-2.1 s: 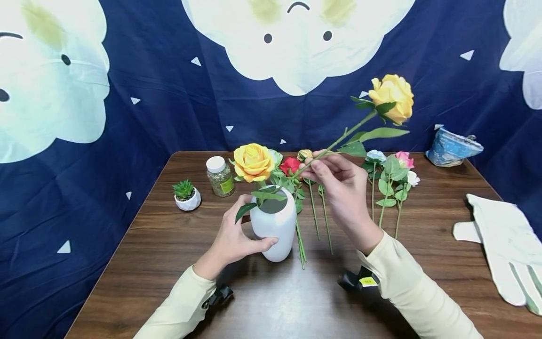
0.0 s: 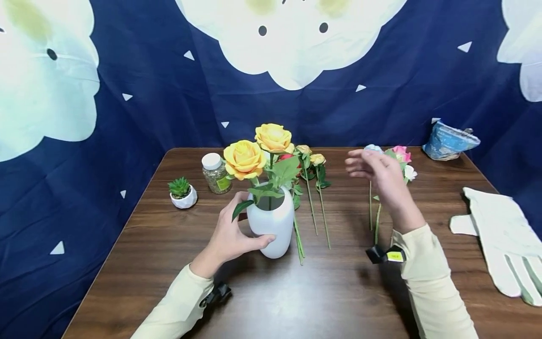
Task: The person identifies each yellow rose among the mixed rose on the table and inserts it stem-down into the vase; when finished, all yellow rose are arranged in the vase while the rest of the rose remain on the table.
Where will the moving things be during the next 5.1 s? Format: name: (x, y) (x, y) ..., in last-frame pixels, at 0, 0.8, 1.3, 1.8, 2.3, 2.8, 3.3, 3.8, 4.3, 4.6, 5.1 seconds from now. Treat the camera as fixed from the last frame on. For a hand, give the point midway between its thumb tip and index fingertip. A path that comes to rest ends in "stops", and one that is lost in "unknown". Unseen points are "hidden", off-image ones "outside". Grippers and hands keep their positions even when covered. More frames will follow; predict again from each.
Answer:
yellow rose: (321, 191) (321, 191) (321, 191) (321, 191) (321, 191) (321, 191) (320, 191) (323, 190) (326, 188) (328, 186) (332, 179)
right hand: (345, 154) (340, 168) (332, 176) (326, 186) (322, 189) (315, 194) (314, 197) (317, 195) (320, 192) (320, 190) (324, 183)

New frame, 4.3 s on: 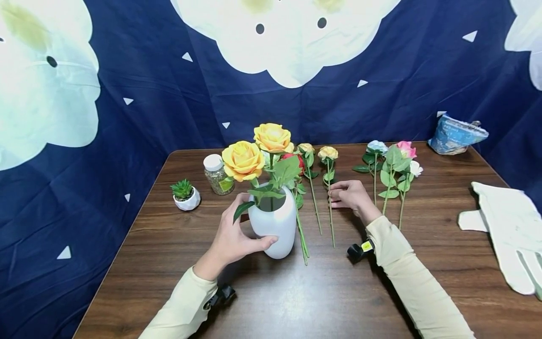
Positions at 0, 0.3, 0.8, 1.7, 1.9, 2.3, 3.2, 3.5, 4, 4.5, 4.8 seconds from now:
yellow rose: (329, 186) (331, 184) (335, 177) (344, 162) (355, 155) (364, 150) (380, 142) (386, 138) (395, 135) stops
right hand: (323, 190) (323, 188) (327, 182) (335, 167) (341, 161) (348, 156) (361, 146) (368, 141) (374, 140) (374, 142) (370, 143)

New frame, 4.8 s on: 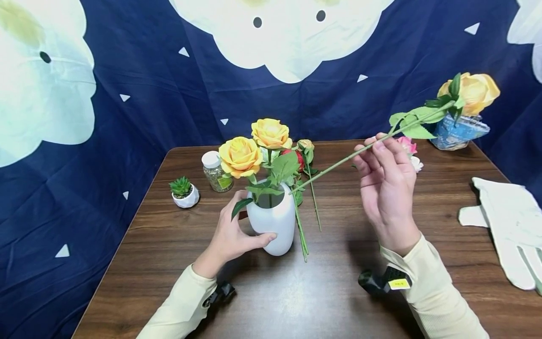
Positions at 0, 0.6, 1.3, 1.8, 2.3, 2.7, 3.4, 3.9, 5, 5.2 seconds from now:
yellow rose: (398, 131) (398, 132) (385, 139) (373, 149) (329, 145) (311, 148) (303, 155) (295, 173) stops
right hand: (370, 139) (355, 147) (334, 161) (320, 169) (295, 174) (286, 180) (277, 190) (303, 173) (338, 158) (331, 163)

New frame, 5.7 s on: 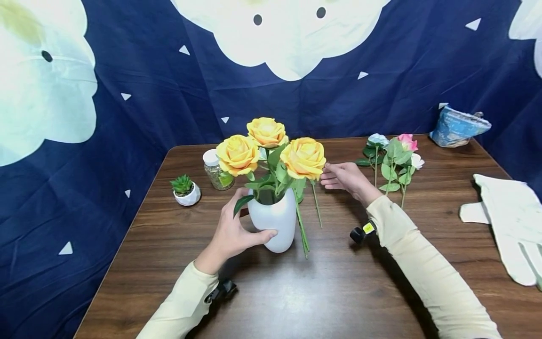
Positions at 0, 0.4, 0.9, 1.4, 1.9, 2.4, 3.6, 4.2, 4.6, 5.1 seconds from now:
yellow rose: (313, 185) (313, 185) (313, 185) (313, 184) (317, 183) (321, 175) (341, 157) (353, 150) (361, 148) (368, 143)
right hand: (317, 168) (314, 171) (310, 177) (307, 177) (309, 176) (314, 172) (330, 164) (340, 156) (349, 153) (355, 148)

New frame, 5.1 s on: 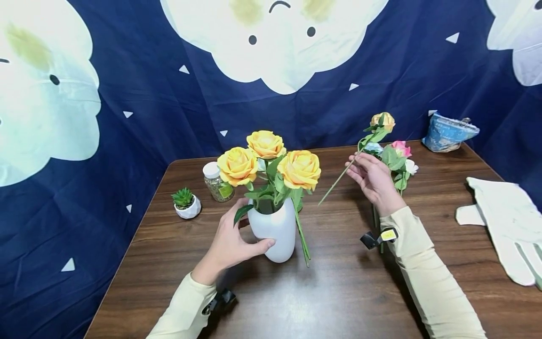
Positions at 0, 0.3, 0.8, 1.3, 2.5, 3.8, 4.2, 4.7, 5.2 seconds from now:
yellow rose: (361, 150) (368, 145) (388, 138) (399, 131) (411, 130) (418, 129) (404, 129) (386, 132) (312, 160)
right hand: (350, 155) (358, 150) (372, 141) (384, 134) (383, 145) (353, 171) (334, 172) (320, 176) (281, 195)

